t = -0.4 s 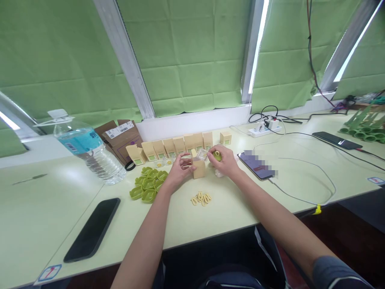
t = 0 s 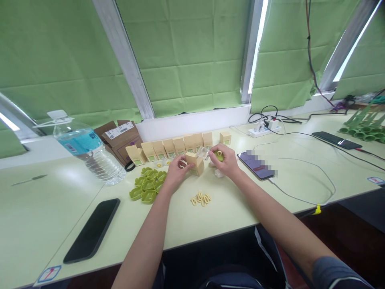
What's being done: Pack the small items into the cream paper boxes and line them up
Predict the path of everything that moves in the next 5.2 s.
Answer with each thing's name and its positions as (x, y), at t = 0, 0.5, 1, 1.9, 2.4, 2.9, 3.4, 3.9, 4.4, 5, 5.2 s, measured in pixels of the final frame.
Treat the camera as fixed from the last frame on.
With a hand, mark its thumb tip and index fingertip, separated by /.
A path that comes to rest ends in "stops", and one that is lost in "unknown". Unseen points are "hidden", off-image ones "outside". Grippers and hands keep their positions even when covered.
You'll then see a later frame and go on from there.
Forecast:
cream paper box: (196, 163) (197, 135) (220, 122) (218, 135) (218, 138) stops
small green plastic tray: (220, 156) (212, 166) (209, 170) (209, 170) (208, 170) (210, 164) stops
clear plastic cover: (203, 153) (197, 169) (197, 174) hidden hidden (197, 167) (196, 166) (149, 161) hidden hidden hidden
left hand: (195, 164)/(191, 161) (193, 137)/(190, 140) (218, 122)/(214, 120) (211, 132)/(215, 126) (213, 131)/(215, 129) (201, 144)/(202, 144) (195, 168)/(192, 167) (152, 157)/(149, 161) (152, 160)/(148, 163) (153, 163)/(151, 165) (154, 165)/(152, 165)
right hand: (210, 153)/(212, 156) (203, 168)/(204, 170) (200, 171)/(202, 172) (201, 171)/(203, 172) (200, 172)/(202, 173) (202, 166)/(204, 167) (201, 166)/(200, 164) (201, 166)/(200, 165) (201, 166)/(199, 164) (201, 166)/(199, 163) (201, 167)/(199, 158)

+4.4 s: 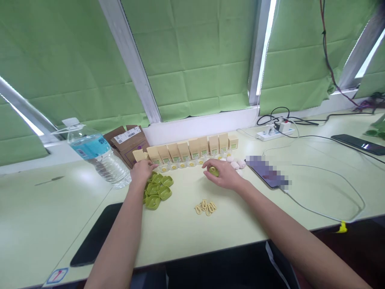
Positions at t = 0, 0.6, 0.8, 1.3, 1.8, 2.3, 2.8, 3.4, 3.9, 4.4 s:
small green plastic tray: (214, 171) (213, 171) (213, 171) (210, 172) (209, 173) (201, 165) (200, 169) stops
left hand: (157, 165)/(153, 167) (158, 167)/(157, 169) (159, 169)/(158, 169) (191, 155)/(191, 155) (207, 170)/(204, 171) (198, 164)/(196, 165) (201, 167)/(203, 164) (202, 169)/(204, 168) stops
right hand: (206, 173)/(203, 170) (206, 173)/(203, 169) (206, 173)/(204, 164) (205, 176)/(201, 156) (202, 180)/(199, 154) (204, 172)/(200, 158) (203, 174)/(197, 164) (202, 176)/(197, 166) (202, 175)/(199, 170) (204, 175)/(200, 171)

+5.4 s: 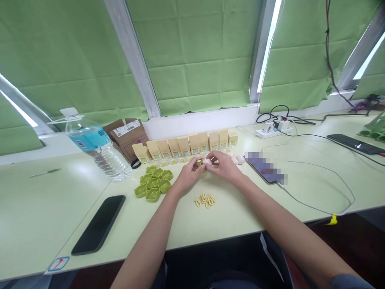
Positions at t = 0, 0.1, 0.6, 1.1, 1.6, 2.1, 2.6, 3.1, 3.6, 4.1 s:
small pale pink toy: (207, 162) (209, 161) (222, 148) (237, 152) stops
left hand: (206, 166)/(206, 160) (208, 169)/(206, 160) (208, 172)/(205, 163) (208, 172)/(205, 163) (208, 172)/(205, 162) (206, 173)/(206, 161) (205, 172)/(208, 159) (200, 167)/(202, 164) (201, 165)/(202, 164) (200, 168)/(204, 169)
right hand: (206, 164)/(207, 162) (207, 163)/(208, 160) (221, 150)/(220, 144) (237, 150)/(235, 146) (236, 151)/(234, 152) (222, 151)/(219, 150) (207, 167)/(204, 167) (207, 165)/(207, 168) stops

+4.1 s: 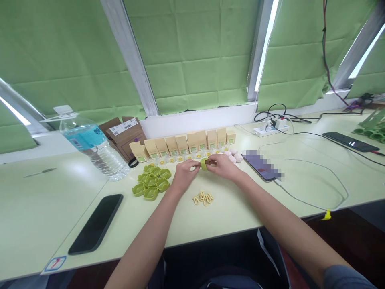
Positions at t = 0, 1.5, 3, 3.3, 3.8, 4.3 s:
small green plastic tray: (204, 165) (202, 164) (194, 162) (194, 160) (196, 162) (176, 162)
small yellow ring: (200, 165) (205, 163) (199, 173) (202, 160) (204, 165) hidden
left hand: (198, 167)/(202, 167) (205, 169)/(207, 157) (197, 167)/(197, 155) (199, 163)/(196, 153) (203, 166)/(201, 156) (179, 163)/(178, 168)
right hand: (207, 166)/(206, 168) (206, 164)/(206, 165) (200, 175)/(201, 180) (206, 164)/(202, 161) (203, 167)/(202, 165) (206, 165)/(203, 166)

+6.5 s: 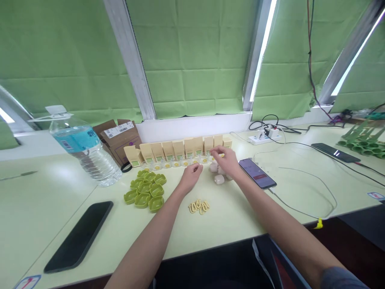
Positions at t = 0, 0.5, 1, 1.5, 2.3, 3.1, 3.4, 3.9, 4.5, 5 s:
cream paper box: (227, 143) (227, 142) (226, 141) (202, 147) (202, 163) (201, 163) (203, 162) stops
left hand: (202, 165)/(197, 173) (204, 169)/(197, 175) (204, 170)/(201, 177) (191, 158)/(193, 160) (195, 158)/(200, 158) (199, 161)/(195, 155) (197, 159)/(197, 155) (199, 162)/(198, 155) (201, 165)/(203, 158) (198, 166)/(201, 157)
right hand: (213, 152)/(210, 153) (226, 145)/(228, 135) (227, 142)/(228, 134) (204, 153)/(203, 139) (205, 158)/(206, 150) (198, 174)/(198, 155) (203, 170)/(200, 155) (208, 171)/(202, 156) (209, 171)/(201, 158) (204, 172)/(199, 157)

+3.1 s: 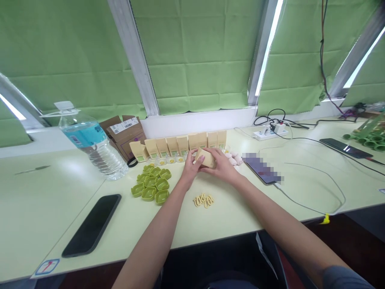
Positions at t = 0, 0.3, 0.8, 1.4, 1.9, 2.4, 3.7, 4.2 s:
left hand: (204, 156)/(200, 151) (201, 154)/(201, 151) (203, 157)/(203, 151) (205, 160)/(207, 153) (202, 162)/(205, 152) (202, 160)/(205, 152) (196, 152)/(197, 149) (196, 152)/(192, 148)
right hand: (202, 169)/(203, 150) (207, 165)/(204, 150) (212, 166)/(206, 151) (214, 166)/(205, 153) (209, 167)/(203, 152) (209, 166)/(206, 152) (208, 166)/(208, 150) (204, 173)/(201, 159)

